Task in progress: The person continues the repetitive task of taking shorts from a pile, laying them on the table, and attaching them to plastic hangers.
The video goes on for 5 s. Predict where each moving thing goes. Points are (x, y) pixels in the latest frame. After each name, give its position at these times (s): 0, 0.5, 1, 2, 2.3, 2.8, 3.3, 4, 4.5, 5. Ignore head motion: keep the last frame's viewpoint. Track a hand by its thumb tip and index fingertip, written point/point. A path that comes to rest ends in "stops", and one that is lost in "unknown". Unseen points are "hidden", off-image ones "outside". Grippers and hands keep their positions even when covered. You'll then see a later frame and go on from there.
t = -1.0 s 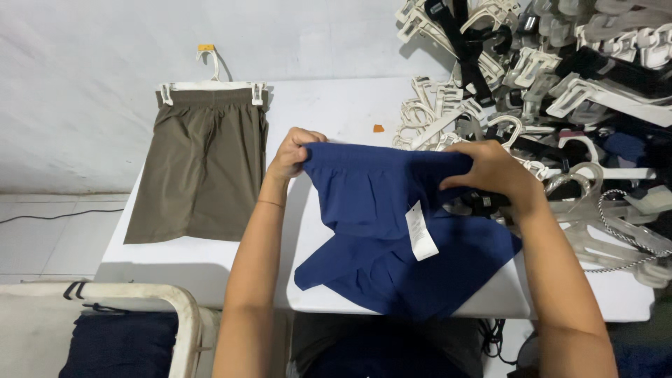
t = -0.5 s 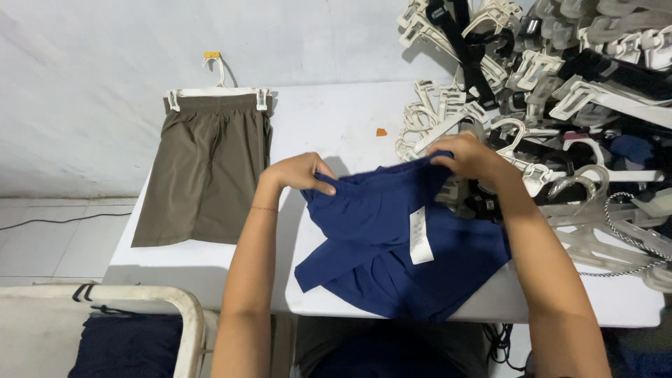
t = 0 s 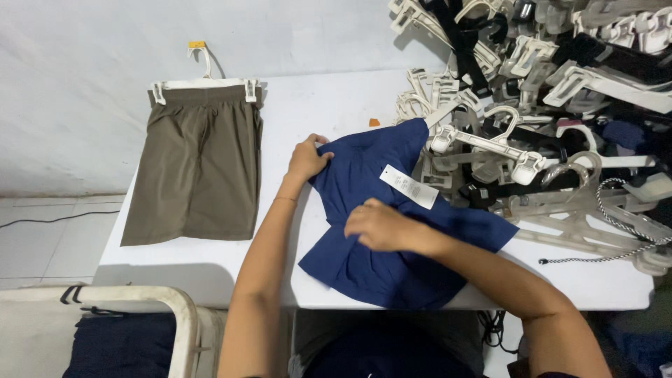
navy blue shorts with white tag: (394, 215) (416, 203) (407, 200) (396, 199) (391, 197) (376, 193) (383, 192) (382, 204) (378, 203) (370, 215)
left hand: (336, 159)/(327, 146) (333, 161)/(315, 147) (351, 169)/(336, 148) (334, 203)/(336, 207) (364, 211)/(361, 203) (326, 212)/(316, 207) (336, 213)/(317, 199) (338, 236)/(328, 237) (328, 228)/(309, 206) (327, 243)/(318, 216)
right hand: (360, 239)/(346, 236) (484, 155)/(496, 126) (397, 247)/(395, 247) (436, 172)/(445, 163) (432, 235)/(439, 230) (428, 235)/(437, 242) (430, 194)/(431, 196) (405, 275)/(409, 269) (415, 226)/(416, 225) (425, 177)/(443, 149)

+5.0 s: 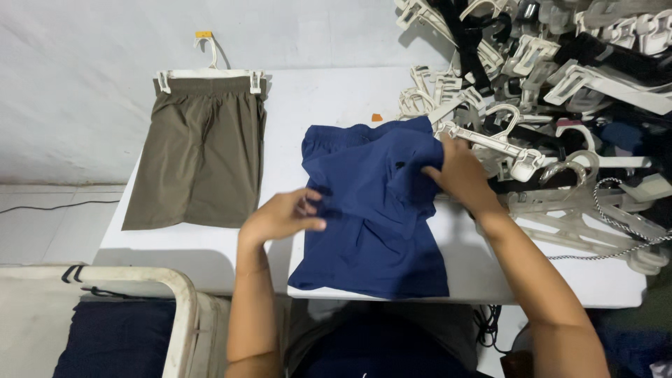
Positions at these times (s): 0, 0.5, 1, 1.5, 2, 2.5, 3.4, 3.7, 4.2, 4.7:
left hand: (326, 231)/(318, 206) (322, 139)/(327, 132) (321, 148)/(323, 138) (359, 145)/(355, 132) (390, 120)/(386, 114) (417, 128)/(402, 123) (346, 122)/(343, 104) (324, 118)/(320, 107) (352, 134)/(356, 128) (344, 132)/(345, 124)
right hand: (425, 172)/(443, 144) (395, 224)/(394, 223) (405, 149)/(403, 142) (400, 139)/(399, 128) (407, 198)/(410, 184) (394, 282)/(394, 274) (399, 185)/(409, 182) (413, 184)/(417, 179) (370, 146)/(357, 122) (395, 128)/(405, 123)

